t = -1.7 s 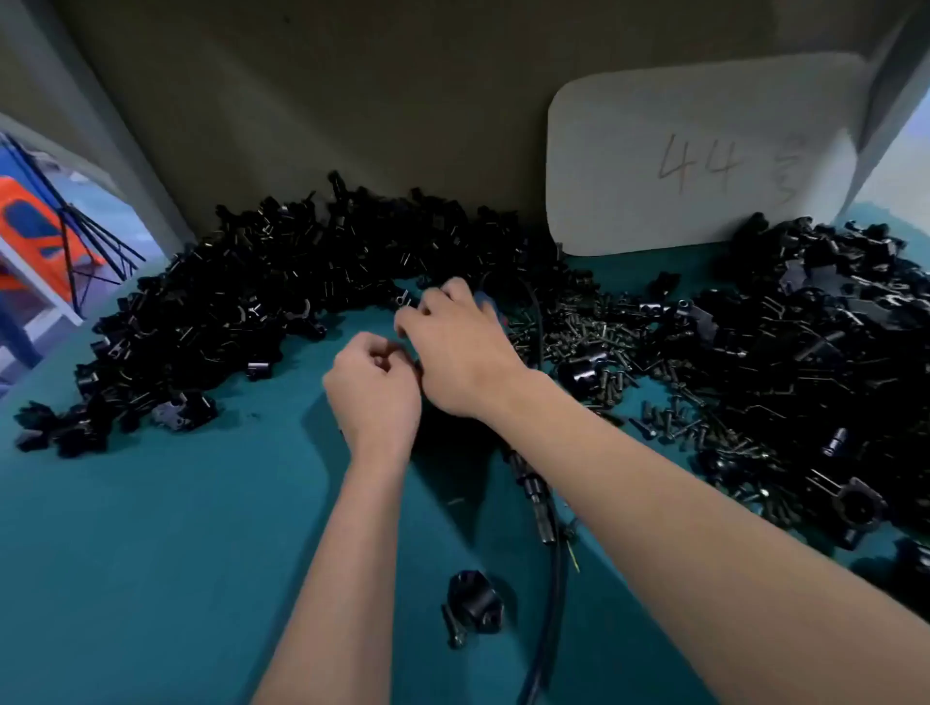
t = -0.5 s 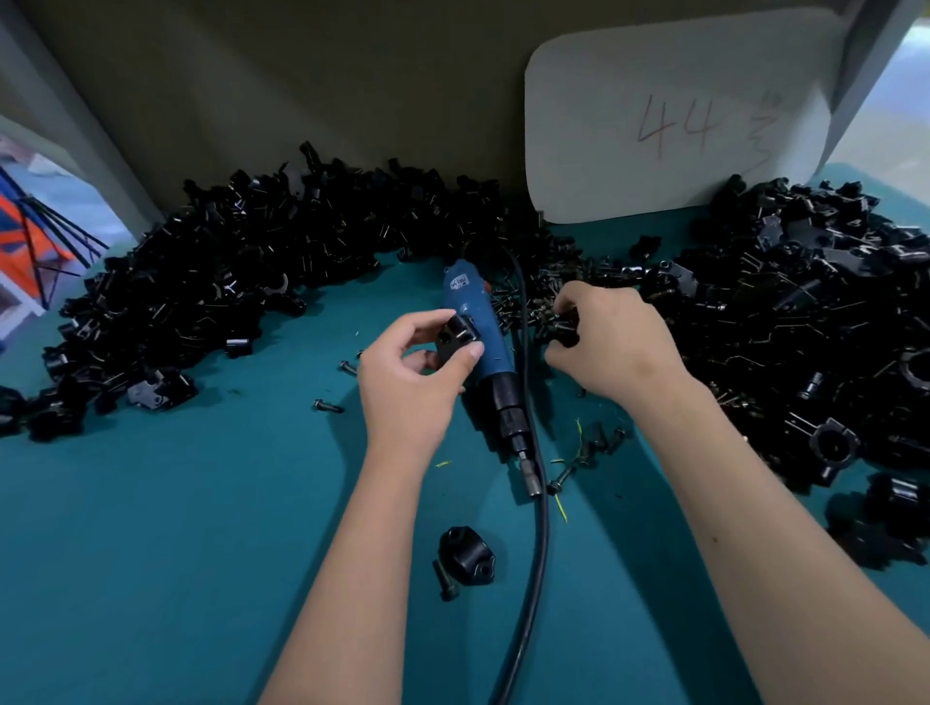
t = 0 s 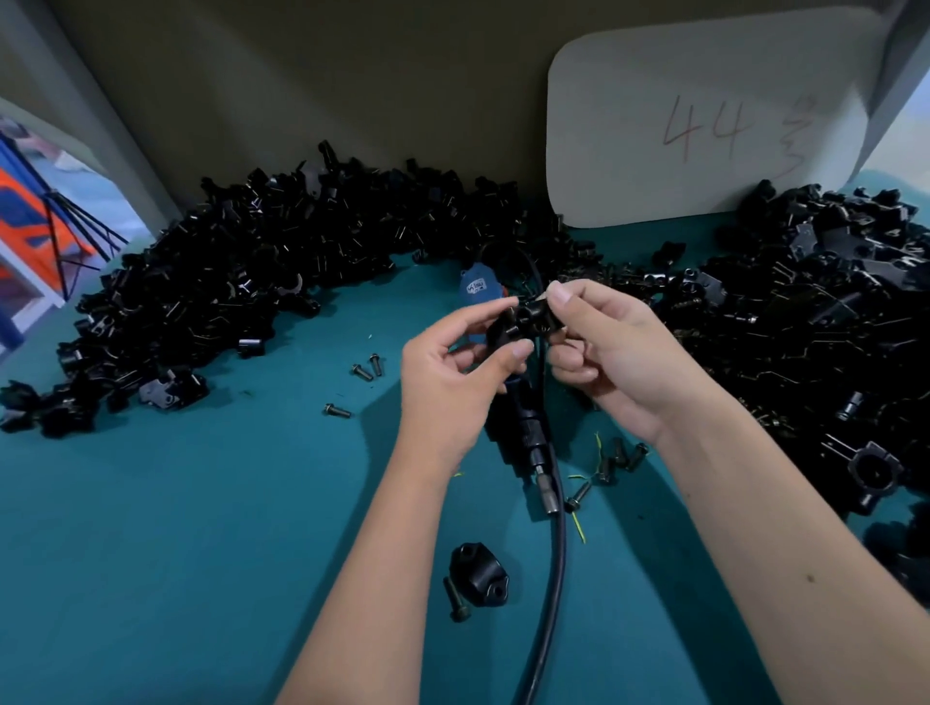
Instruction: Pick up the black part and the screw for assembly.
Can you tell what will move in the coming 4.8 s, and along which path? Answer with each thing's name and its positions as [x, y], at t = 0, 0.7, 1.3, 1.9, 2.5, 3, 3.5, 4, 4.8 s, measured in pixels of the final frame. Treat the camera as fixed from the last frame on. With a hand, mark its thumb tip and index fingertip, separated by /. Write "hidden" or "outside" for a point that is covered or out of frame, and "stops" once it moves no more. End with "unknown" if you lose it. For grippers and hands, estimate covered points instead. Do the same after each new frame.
black clamp body: [504, 331] [500, 323] [507, 322] [505, 331] [480, 330] [478, 323] [516, 331] [520, 329] [482, 316]
black clamp cap: [536, 315] [525, 310] [524, 314] [526, 323] [501, 318] [499, 315] [534, 331] [538, 332] [502, 310]
dark metal screw: [578, 496] [578, 496] [578, 496] [578, 496] [577, 498] [579, 332] [530, 308] [533, 312] [477, 297]
left hand: [527, 346]/[514, 300] [516, 332]/[506, 297] [522, 328]/[511, 298] [515, 339]/[513, 315] [481, 317]/[481, 313] [484, 315]/[475, 304] [524, 338]/[514, 313] [534, 344]/[521, 317] [509, 328]/[489, 310]
right hand: [552, 290]/[554, 313] [538, 290]/[544, 308] [536, 340]/[527, 295] [527, 349]/[519, 301] [573, 498]/[572, 464] [583, 344]/[575, 322] [534, 305]/[547, 307] [540, 312]/[545, 317] [565, 332]/[572, 353]

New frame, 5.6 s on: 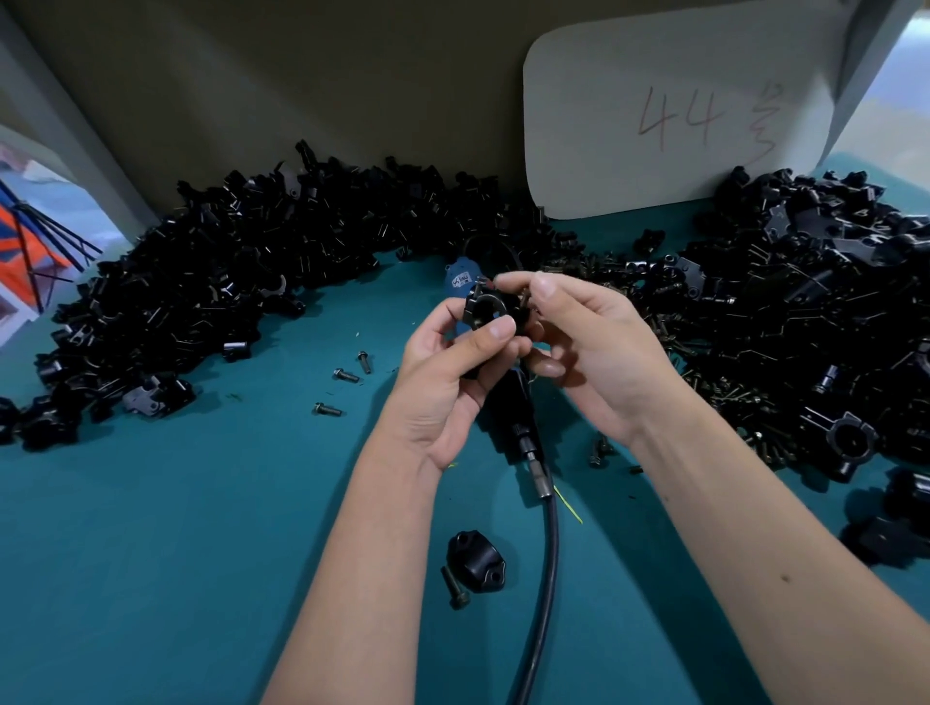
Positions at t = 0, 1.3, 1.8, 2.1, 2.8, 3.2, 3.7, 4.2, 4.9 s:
black clamp body: [482, 310] [494, 316] [505, 313] [516, 318] [507, 305] [485, 310] [477, 316] [485, 319] [464, 313]
black clamp cap: [511, 308] [514, 308] [518, 309] [521, 309] [527, 311] [507, 309] [500, 306] [508, 314] [484, 303]
left hand: [512, 327]/[495, 311] [495, 308]/[489, 308] [526, 337]/[511, 310] [542, 337]/[528, 317] [523, 320]/[501, 304] [479, 304]/[484, 306] [473, 300]/[488, 296] [485, 311]/[485, 309] [459, 298]/[470, 305]
right hand: [537, 277]/[503, 281] [537, 281]/[521, 287] [515, 291]/[527, 320] [532, 284]/[542, 334] [534, 274]/[542, 310] [530, 291]/[512, 292] [520, 281]/[502, 277] [512, 284]/[517, 296] [470, 323]/[486, 282]

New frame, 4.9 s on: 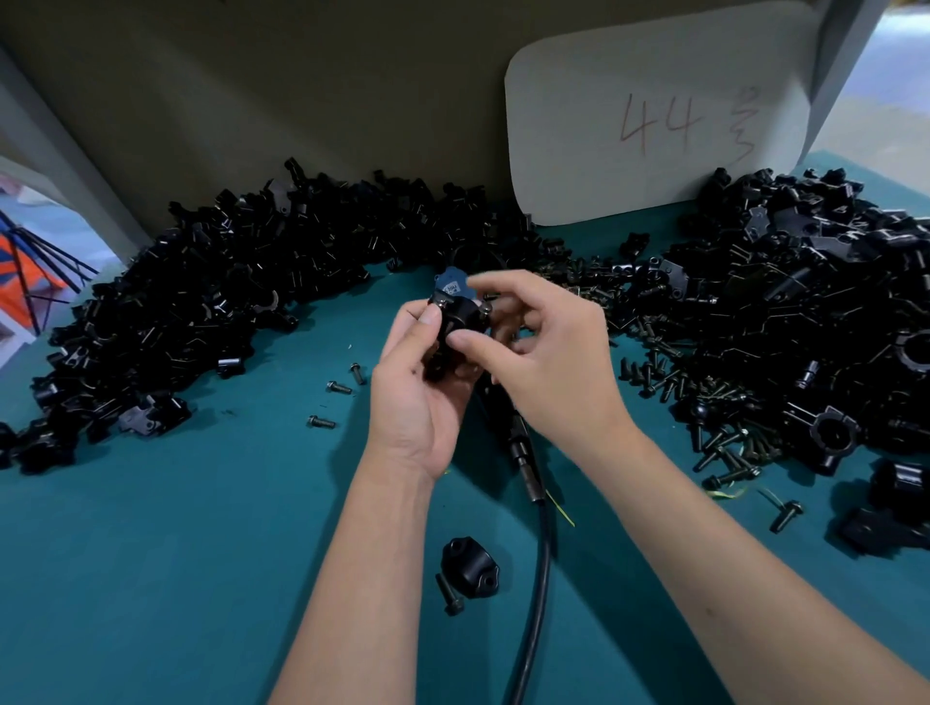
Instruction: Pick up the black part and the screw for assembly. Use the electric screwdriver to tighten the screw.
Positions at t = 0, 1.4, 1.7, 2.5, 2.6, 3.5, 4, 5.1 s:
blue electric screwdriver: [503, 410] [564, 251] [622, 211] [639, 212] [638, 207] [619, 213] [608, 212] [629, 235]
black clamp body: [450, 323] [426, 357] [423, 352] [439, 356] [434, 355] [446, 368] stops
black clamp cap: [469, 313] [437, 355] [438, 361] [456, 374] [451, 374] [458, 383] stops
left hand: [445, 308]/[456, 315] [426, 332]/[418, 351] [435, 334]/[416, 365] [464, 347]/[435, 379] [459, 345]/[430, 379] [464, 357]/[436, 375] stops
right hand: [457, 333]/[471, 292] [554, 190]/[555, 203] [660, 118]/[621, 182] [633, 154]/[617, 206] [640, 147]/[620, 203] [630, 135]/[618, 193] [627, 138]/[608, 198] [657, 166]/[625, 226]

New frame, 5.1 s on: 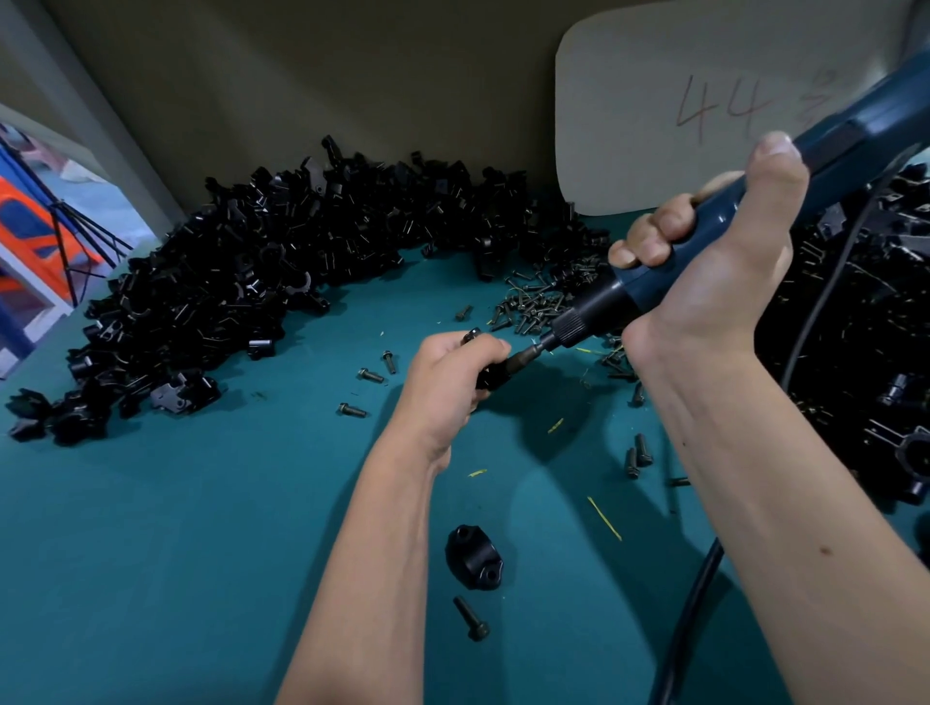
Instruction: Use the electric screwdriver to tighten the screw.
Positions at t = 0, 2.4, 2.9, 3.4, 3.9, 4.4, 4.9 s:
blue electric screwdriver: [722, 221] hidden hidden [748, 236] [749, 228] [720, 232] [691, 235]
black clamp body: [484, 363] [529, 348] [510, 362] [518, 368] [524, 371] [528, 362] [402, 337]
black clamp cap: [494, 375] [545, 355] [525, 367] [527, 380] [531, 381] [534, 373] [483, 350]
left hand: [502, 346]/[479, 366] [527, 353]/[531, 333] [565, 370]/[509, 367] [568, 369]/[551, 372] [574, 369]/[549, 371] [577, 364]/[555, 358] [421, 300]/[437, 335]

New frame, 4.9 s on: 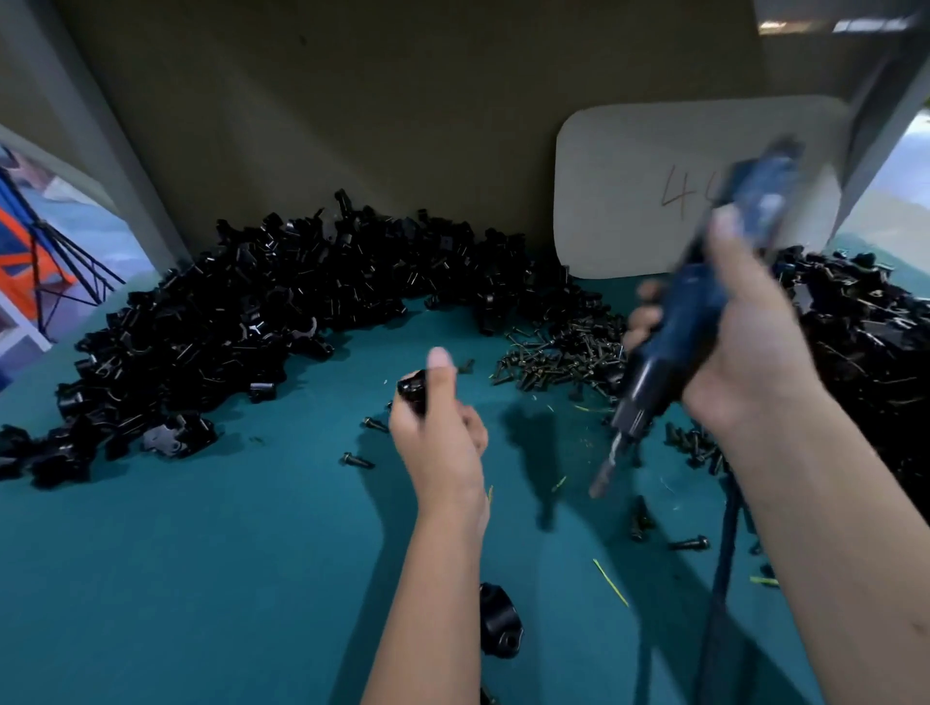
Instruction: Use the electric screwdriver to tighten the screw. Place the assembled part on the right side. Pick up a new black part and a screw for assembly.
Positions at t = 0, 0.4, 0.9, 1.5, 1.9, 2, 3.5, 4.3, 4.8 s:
blue electric screwdriver: [690, 313] [548, 382] [585, 410] stops
black clamp body: [414, 390] [443, 395] [604, 318] [854, 292] hidden hidden hidden hidden hidden
black clamp cap: [491, 406] [453, 387] hidden hidden hidden hidden hidden hidden hidden
black clamp body: hidden hidden hidden hidden hidden hidden [503, 357] [448, 355] [426, 376]
black clamp cap: hidden hidden hidden hidden hidden hidden hidden [502, 417] [528, 393]
left hand: [434, 354]/[447, 388] [419, 379]/[434, 389] [583, 289]/[582, 338] [822, 289]/[846, 314] [622, 292]/[645, 300] [561, 280]/[586, 286] [475, 330]/[523, 324] [430, 335]/[477, 331] [402, 347]/[446, 338]
right hand: [726, 204]/[669, 257] [525, 394]/[549, 348] [594, 283]/[592, 323] [862, 277]/[873, 289] [673, 308]/[654, 300] [643, 341]/[616, 324] [589, 297]/[616, 304] [464, 466]/[463, 437] [497, 414]/[492, 423]

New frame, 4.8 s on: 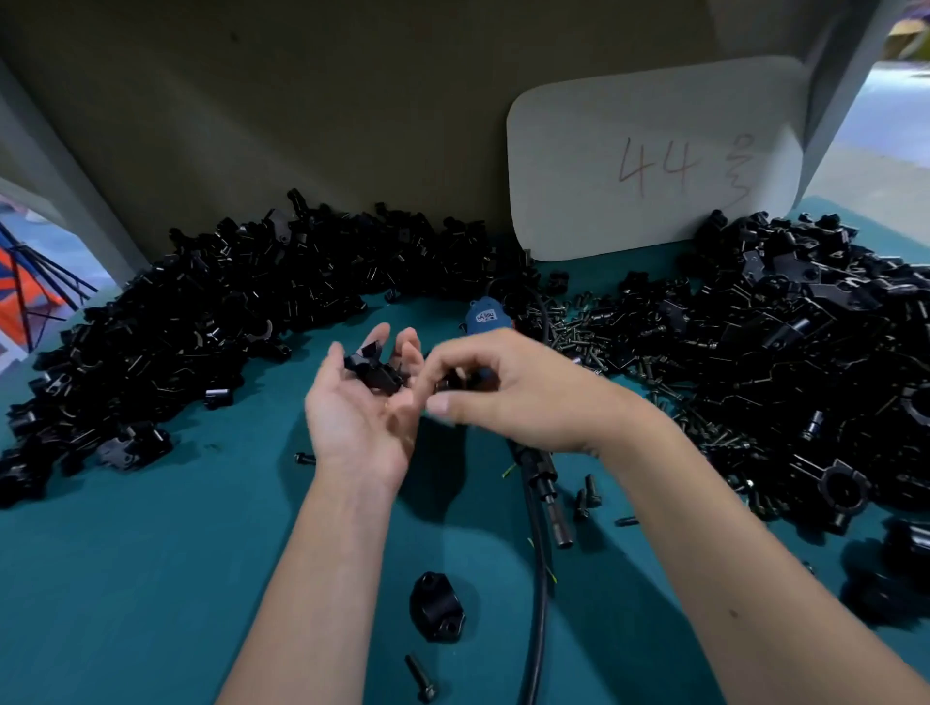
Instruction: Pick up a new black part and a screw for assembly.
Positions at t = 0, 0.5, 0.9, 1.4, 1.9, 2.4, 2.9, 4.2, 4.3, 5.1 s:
black clamp body: [375, 371] [424, 362] [441, 359] [475, 346] [495, 365] [472, 362] [469, 361] [491, 358] [479, 356] [463, 348]
black clamp cap: [462, 381] [516, 330] [505, 318] [490, 332] [512, 351] [491, 346] [485, 345] [507, 352] [495, 349] [480, 345]
left hand: [348, 344]/[393, 332] [383, 327]/[427, 339] [443, 348]/[451, 317] [472, 352]/[469, 323] [496, 351]/[500, 333] [477, 347]/[478, 337] [470, 348]/[467, 336] [505, 362]/[493, 345] [482, 352]/[476, 342] [488, 366]/[470, 341]
right hand: [433, 404]/[426, 413] [494, 356]/[502, 320] [493, 334]/[504, 308] [491, 350]/[485, 322] [522, 371]/[506, 329] [582, 405]/[590, 400] [563, 423]/[569, 420] [525, 277]/[555, 365] [531, 324]/[563, 368] [506, 309]/[511, 307]

